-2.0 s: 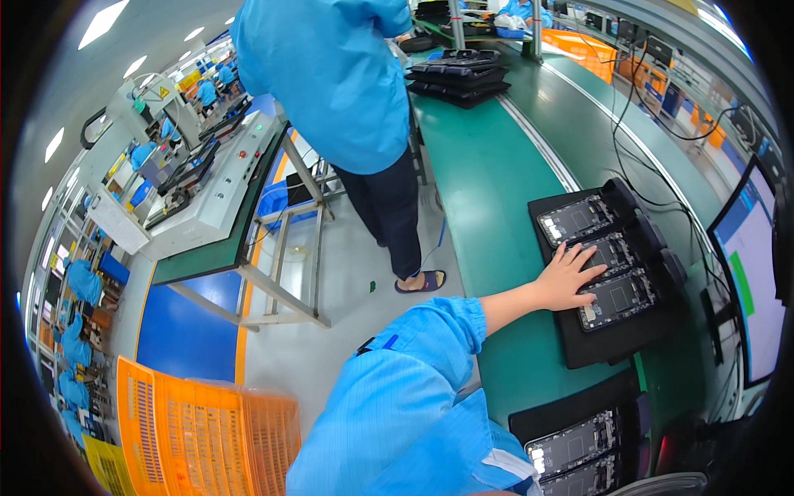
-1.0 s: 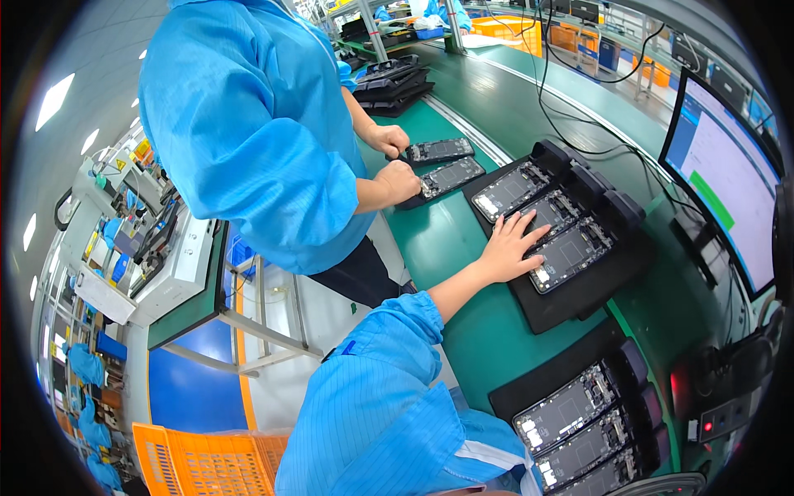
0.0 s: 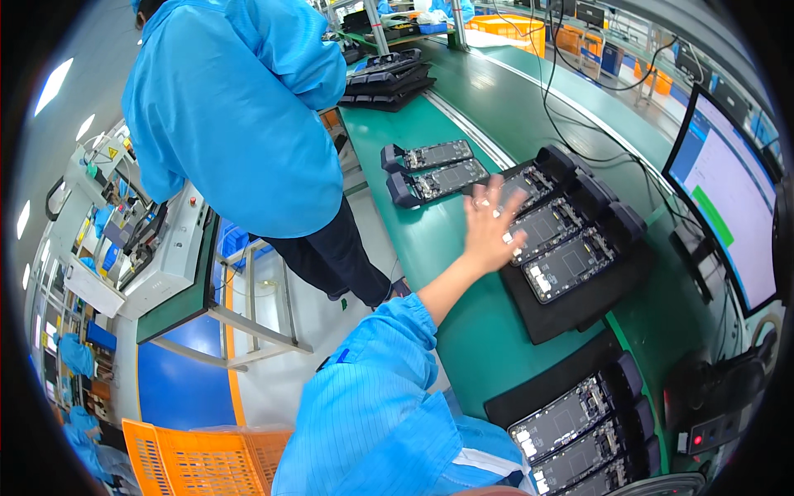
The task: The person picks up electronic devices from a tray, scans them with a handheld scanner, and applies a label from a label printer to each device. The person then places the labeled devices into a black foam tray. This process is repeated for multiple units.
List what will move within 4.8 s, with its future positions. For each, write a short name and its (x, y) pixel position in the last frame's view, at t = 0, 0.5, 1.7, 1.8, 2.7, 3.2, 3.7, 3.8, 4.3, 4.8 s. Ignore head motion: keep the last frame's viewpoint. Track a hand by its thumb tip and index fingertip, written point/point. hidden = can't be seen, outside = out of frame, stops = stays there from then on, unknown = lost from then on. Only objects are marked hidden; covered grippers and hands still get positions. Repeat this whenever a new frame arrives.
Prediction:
black foam tray: (576, 444) (576, 444) (579, 453) (585, 458) stops
open dark handheld terminal: (571, 415) (571, 415) (575, 415) (581, 421) (592, 443) stops
open dark handheld terminal: (586, 453) (586, 453) (591, 457) (597, 463) (602, 477) stops
open dark handheld terminal: (602, 481) (602, 481) (601, 494) outside outside stops
left hand: (519, 230)/(514, 193) (449, 164)/(447, 150) (543, 398)/(572, 370) (548, 409)/(578, 381) (542, 457)/(586, 425) (542, 448)/(582, 420) (539, 443)/(577, 418) stops
right hand: outside outside outside outside (685, 461)/(701, 446) (689, 459)/(695, 456) unknown

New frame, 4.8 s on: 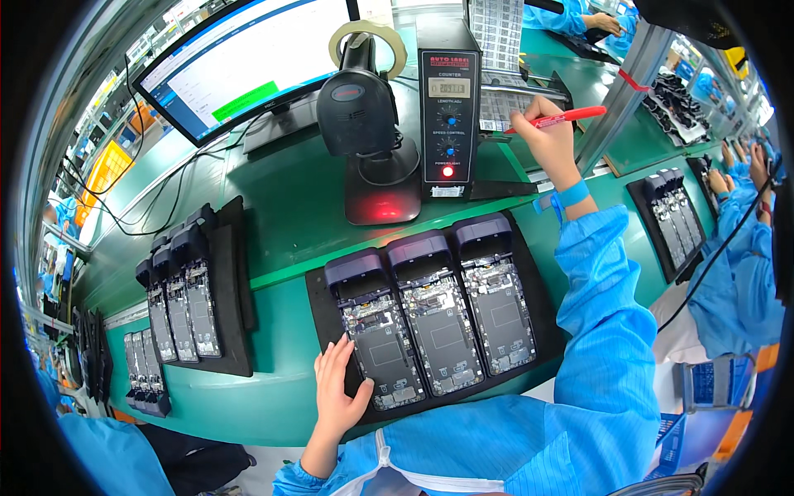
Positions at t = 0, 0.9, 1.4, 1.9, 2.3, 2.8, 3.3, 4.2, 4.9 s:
open dark handheld terminal: (377, 335) (377, 335) (355, 346) (298, 287) (291, 206) (354, 335) (360, 329) (369, 327) (368, 328)
red pen: (558, 119) (491, 153) stops
white barcode label: hidden hidden hidden (379, 156) (465, 180) (349, 415) (344, 404) (344, 249) (337, 250)
left hand: (368, 383)/(351, 346) (330, 360)/(328, 327) (367, 372)/(358, 335) (312, 297)/(323, 270) (308, 202)/(317, 192) (369, 347)/(354, 315) (373, 352)/(358, 324) (375, 334)/(363, 306) (375, 336)/(363, 309)
right hand: (515, 113)/(533, 125) (513, 147)/(508, 141) (514, 122)/(509, 132) (409, 168)/(395, 169) (467, 151)/(468, 175) (363, 424)/(364, 362) (350, 411)/(366, 363) unknown

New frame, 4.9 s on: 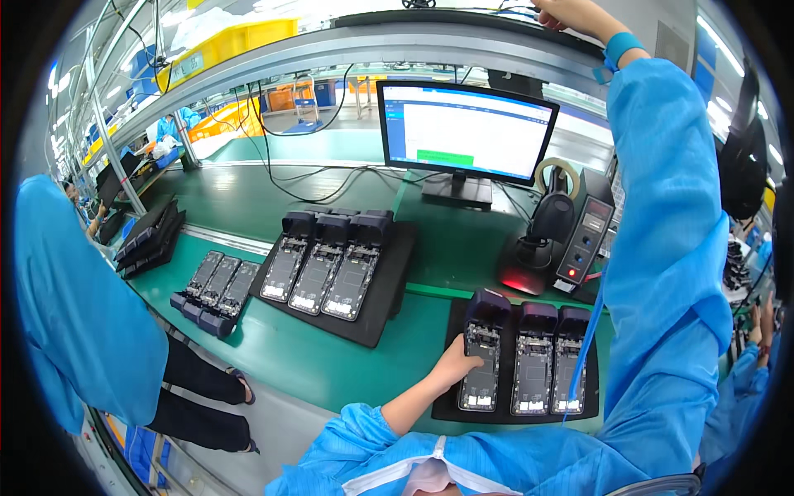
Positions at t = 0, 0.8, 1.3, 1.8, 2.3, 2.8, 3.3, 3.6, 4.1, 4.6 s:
red pen: (594, 275) (594, 275) (594, 275) (594, 275) (592, 278) (586, 287) (646, 314) (658, 274) (654, 274) (651, 269)
left hand: (481, 362)/(479, 341) (473, 362)/(474, 319) (477, 360)/(488, 326) (515, 386)/(517, 354) (520, 383)/(527, 351) (520, 385)/(529, 357) (488, 361)/(496, 326) (488, 367)/(497, 330) unknown
right hand: outside/(551, 22) outside/(540, 11) outside/(563, 3) unknown

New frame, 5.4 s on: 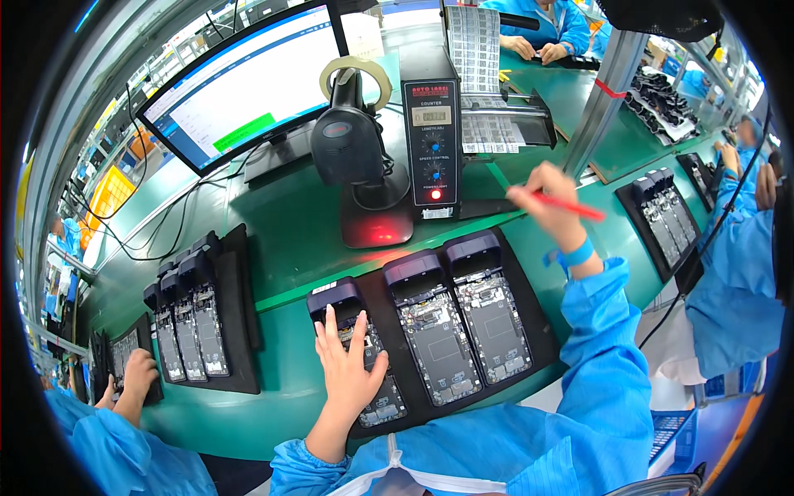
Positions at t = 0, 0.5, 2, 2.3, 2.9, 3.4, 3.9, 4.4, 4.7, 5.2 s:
open dark handheld terminal: (434, 331) (434, 331) (300, 237) (333, 293) (312, 463) (295, 430) (399, 386) (417, 354) (419, 344) (404, 365)
open dark handheld terminal: (491, 310) (491, 310) (491, 310) (491, 310) (491, 310) (491, 310) (491, 310) (491, 310) (486, 319) (355, 370)
red pen: (558, 203) (483, 181) stops
white barcode label: hidden hidden (465, 200) (431, 276) (199, 292) (285, 323) (420, 447) (392, 266) (396, 262) (389, 266)
left hand: (380, 356)/(363, 316) (409, 352)/(390, 311) (307, 234)/(316, 226) (369, 310)/(351, 282) (350, 461)/(328, 421) (343, 436)/(320, 399) (422, 393)/(406, 353) (424, 358)/(404, 317) (418, 353)/(363, 307) (362, 368)/(372, 344)
right hand: (511, 189)/(532, 191) (501, 173)/(500, 170) (459, 173)/(462, 195) (413, 321)/(423, 267) (218, 312)/(205, 291) (265, 361)/(260, 324) (402, 469)/(422, 436) (468, 353)/(492, 292) (489, 352)/(505, 304) (512, 161)/(517, 154)

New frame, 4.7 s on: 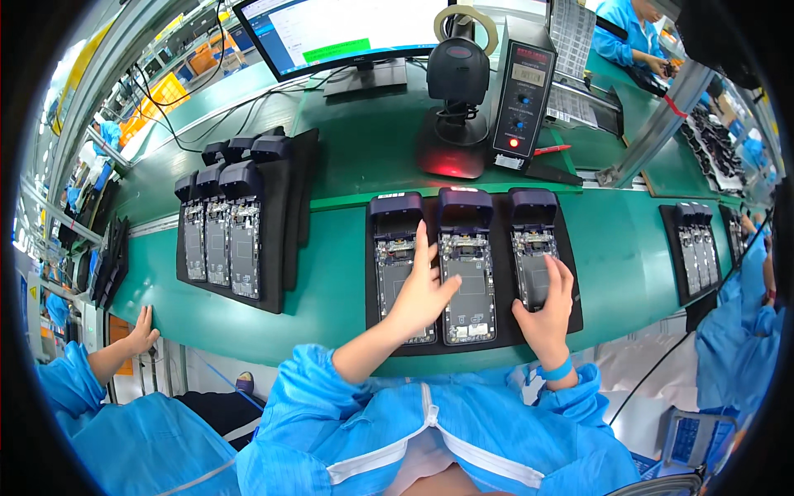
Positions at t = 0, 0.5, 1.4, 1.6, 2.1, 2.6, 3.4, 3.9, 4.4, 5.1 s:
open dark handheld terminal: (468, 269) (484, 299) stops
open dark handheld terminal: (536, 258) (411, 269) (376, 142) (378, 129) (394, 243) (406, 248) (443, 237) (523, 261) stops
white barcode label: hidden hidden (508, 137) (545, 143) (454, 267) (449, 276) (395, 186) (518, 189) stops
left hand: (460, 282)/(419, 226) (407, 278)/(421, 260) (394, 140)/(407, 132) (396, 126)/(407, 122) (426, 247)/(414, 203) (439, 260)/(416, 198) (434, 285)/(410, 235) (409, 320)/(385, 275) (403, 326)/(383, 285) (405, 328)/(386, 286)
right hand: (522, 303)/(550, 257) (584, 133)/(587, 131) (516, 113)/(512, 135) (560, 104)/(548, 131) (432, 323)/(451, 248) (416, 304)/(442, 247) (499, 272)/(505, 222) (541, 284)/(572, 247) (538, 297)/(554, 259) (537, 295)/(556, 259)

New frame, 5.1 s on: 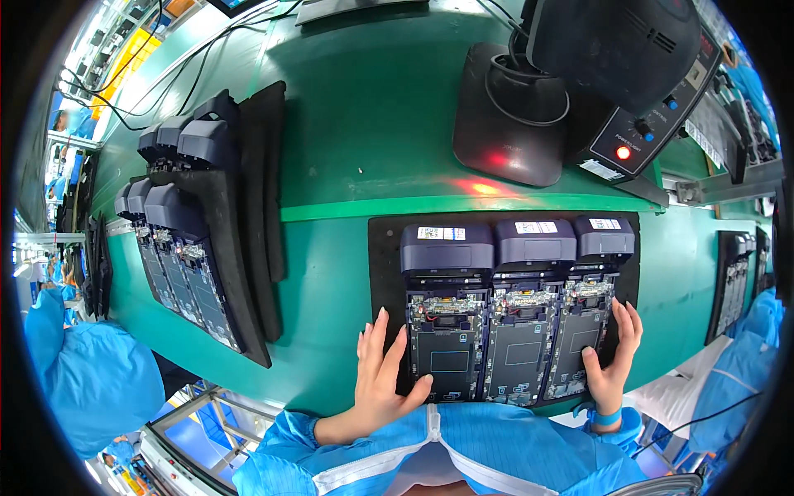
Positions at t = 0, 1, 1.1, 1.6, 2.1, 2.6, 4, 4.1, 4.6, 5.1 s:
black foam tray: (509, 316) (509, 316) (509, 316) (509, 316) (509, 316) (509, 316) (639, 339) (683, 341) (734, 248) (712, 115)
open dark handheld terminal: (445, 322) (445, 322) (445, 322) (445, 322) (445, 322) (445, 322) (603, 301) (676, 294) (746, 199) hidden
open dark handheld terminal: (524, 319) (524, 319) (524, 319) (524, 319) (524, 319) (524, 319) (616, 309) (664, 314) (731, 219) hidden
open dark handheld terminal: (587, 312) (587, 312) (587, 312) (587, 312) (587, 312) (587, 312) (665, 364) (692, 377) (739, 270) hidden
white barcode label: (440, 233) (440, 233) (440, 233) (440, 233) (440, 233) (440, 233) (703, 241) hidden hidden hidden
white barcode label: (536, 227) (536, 227) (536, 227) (536, 227) (536, 227) (536, 227) (710, 279) hidden hidden hidden
white barcode label: (604, 223) (604, 223) (604, 223) (604, 223) (604, 223) (604, 223) (718, 295) hidden hidden hidden
right hand: (587, 348)/(620, 308) (591, 348)/(625, 304) (591, 348)/(625, 304) (591, 346)/(626, 303) (591, 348)/(625, 303) (588, 350)/(619, 305) (677, 370)/(693, 342) (693, 388)/(708, 365) (741, 307)/(750, 300) (715, 154)/(717, 161)

